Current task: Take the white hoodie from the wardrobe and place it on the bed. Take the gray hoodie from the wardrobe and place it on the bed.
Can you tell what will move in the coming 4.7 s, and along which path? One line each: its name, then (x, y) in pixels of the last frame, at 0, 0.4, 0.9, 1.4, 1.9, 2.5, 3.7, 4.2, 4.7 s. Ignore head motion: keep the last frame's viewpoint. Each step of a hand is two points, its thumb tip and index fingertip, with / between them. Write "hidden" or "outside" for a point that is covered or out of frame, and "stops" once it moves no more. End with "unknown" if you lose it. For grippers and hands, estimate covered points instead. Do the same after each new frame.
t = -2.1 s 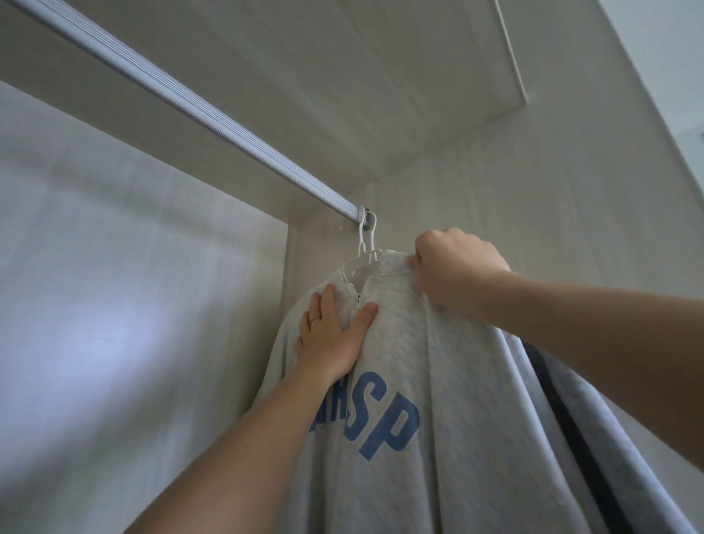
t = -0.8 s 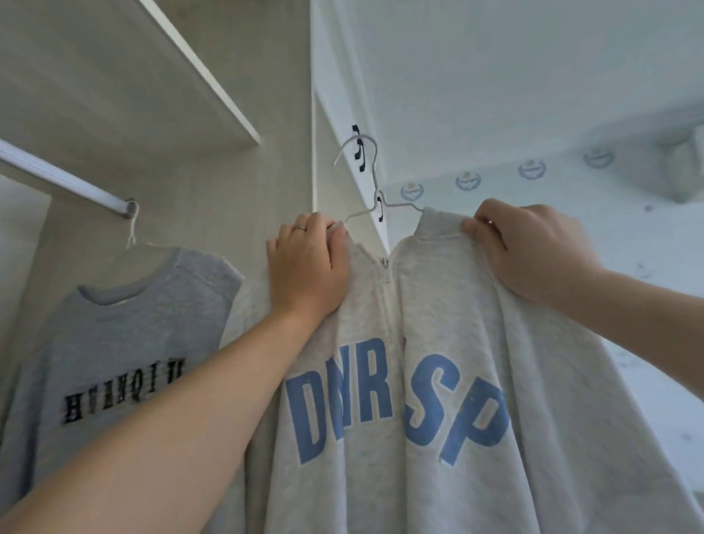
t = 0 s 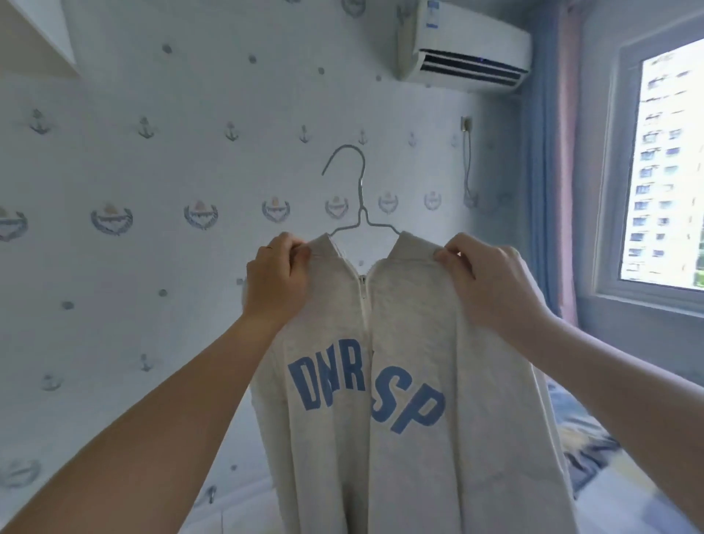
white zip hoodie with blue letters: (385, 402) (393, 414) (404, 397) (440, 399) (456, 407) (466, 448) (463, 450) (463, 450) hidden
left hand: (301, 246)/(304, 259) (346, 296)/(348, 299) (382, 319)/(381, 322) (424, 330)/(424, 333) (448, 343)/(448, 347) (469, 386)/(469, 389) (500, 418)/(512, 412) outside outside
right hand: (442, 248)/(445, 263) (430, 318)/(433, 327) (442, 349)/(442, 354) (482, 356)/(482, 359) (501, 367)/(502, 370) (519, 412)/(518, 414) (509, 433)/(535, 435) outside outside

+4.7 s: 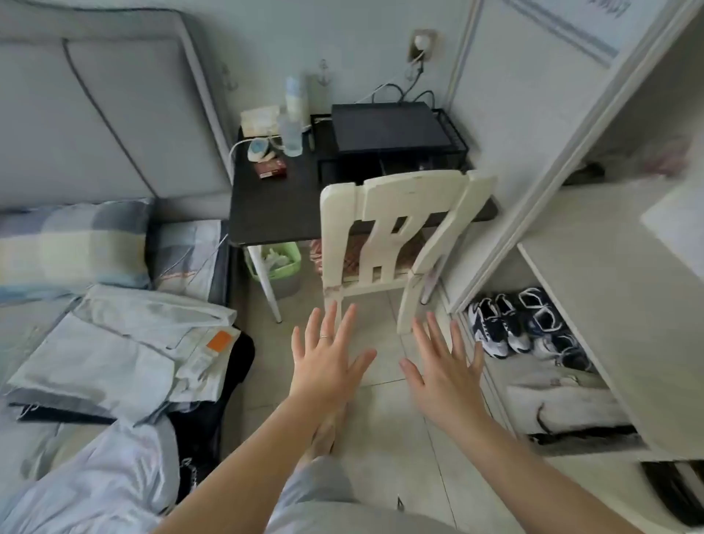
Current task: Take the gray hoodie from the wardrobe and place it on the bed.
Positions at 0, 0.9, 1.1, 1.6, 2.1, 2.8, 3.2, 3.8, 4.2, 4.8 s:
left hand: (372, 345)/(352, 302) outside outside unknown
right hand: (403, 355)/(417, 316) outside outside unknown

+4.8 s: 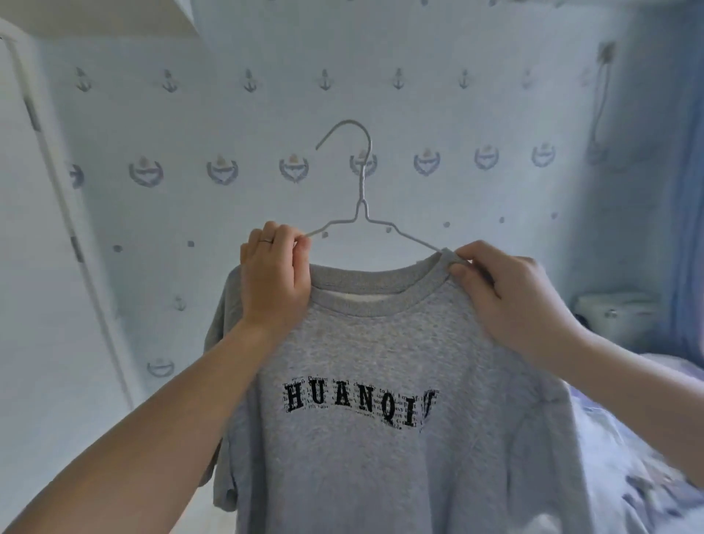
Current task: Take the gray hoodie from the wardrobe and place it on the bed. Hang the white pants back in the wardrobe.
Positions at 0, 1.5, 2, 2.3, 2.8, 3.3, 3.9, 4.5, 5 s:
gray sweatshirt with black letters: (385, 418) (540, 392) (555, 404) (558, 423) (554, 455) (553, 433) stops
left hand: (296, 238)/(297, 249) (548, 309)/(542, 313) (570, 333)/(565, 337) (577, 359)/(572, 362) (578, 393)/(577, 389) (591, 383)/(595, 377) (640, 441)/(658, 434) outside outside
right hand: (455, 267)/(452, 271) (619, 357)/(619, 362) (641, 375)/(640, 380) (643, 397)/(640, 401) (623, 427)/(637, 431) (608, 395)/(632, 399) (661, 465)/outside outside outside

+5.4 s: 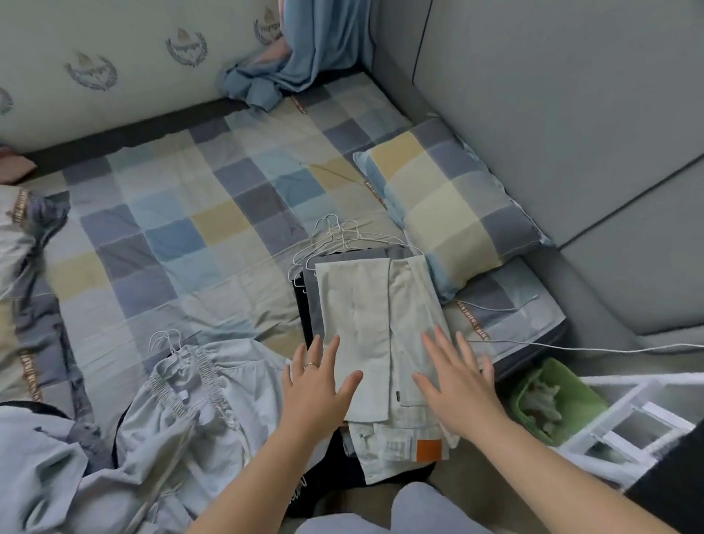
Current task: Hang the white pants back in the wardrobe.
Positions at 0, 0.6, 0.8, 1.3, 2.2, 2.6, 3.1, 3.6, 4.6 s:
white pants on a hanger: (380, 347) (380, 347) (380, 347) (382, 335) (397, 342) (420, 388) outside outside hidden
left hand: (356, 366)/(336, 332) (339, 278)/(318, 272) (333, 269)/(314, 266) (323, 266)/(317, 266) (318, 253)/(321, 258) (338, 287)/(343, 290) (489, 428)/(500, 448) outside unknown
right hand: (417, 367)/(425, 327) (408, 268)/(410, 250) (404, 264)/(409, 248) (410, 254)/(414, 250) (475, 255)/(467, 257) (578, 388)/(569, 375) outside unknown

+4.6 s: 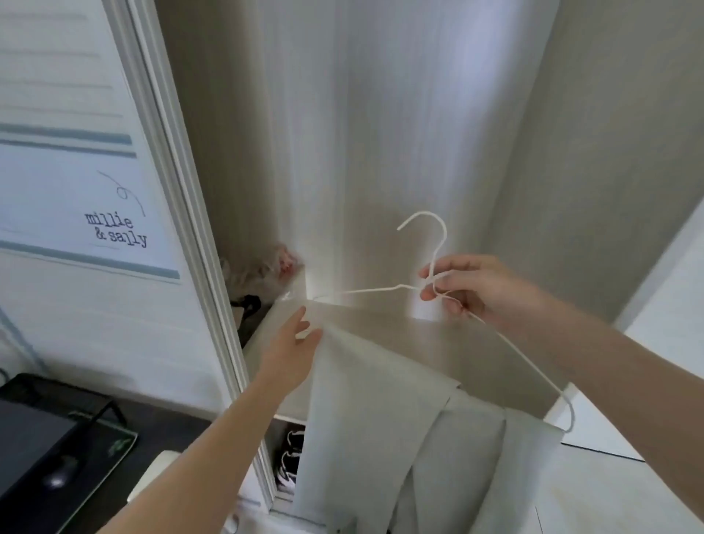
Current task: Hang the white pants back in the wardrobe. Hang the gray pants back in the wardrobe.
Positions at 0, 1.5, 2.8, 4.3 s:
white pants on a hanger: (418, 451) (288, 35) (213, 5) hidden
left hand: (318, 330)/(307, 309) outside outside unknown
right hand: (435, 286)/(424, 280) outside outside unknown

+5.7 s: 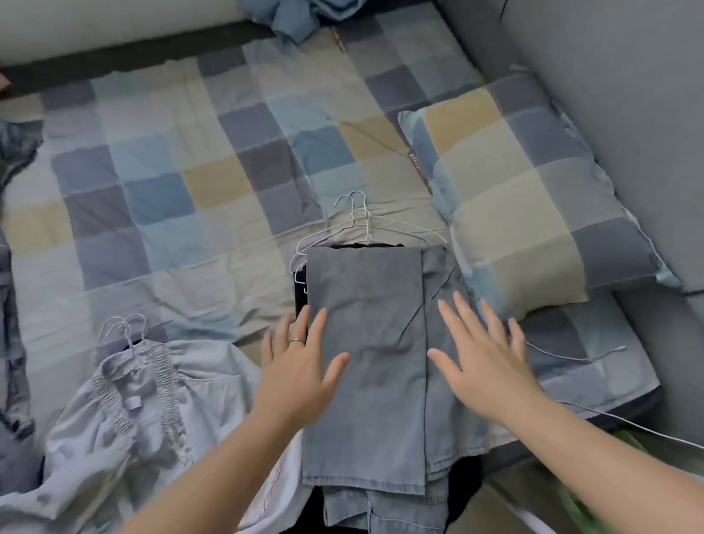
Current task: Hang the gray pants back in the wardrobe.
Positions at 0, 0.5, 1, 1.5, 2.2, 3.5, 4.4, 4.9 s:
gray pants on a hanger: (380, 369) (380, 369) (384, 293) (398, 314) hidden hidden hidden hidden
left hand: (343, 349)/(320, 305) (338, 246)/(324, 224) (318, 227)/(322, 221) (315, 221)/(320, 226) outside unknown
right hand: (430, 345)/(443, 297) (407, 236)/(414, 217) (428, 222)/(425, 222) (467, 219)/(465, 229) unknown

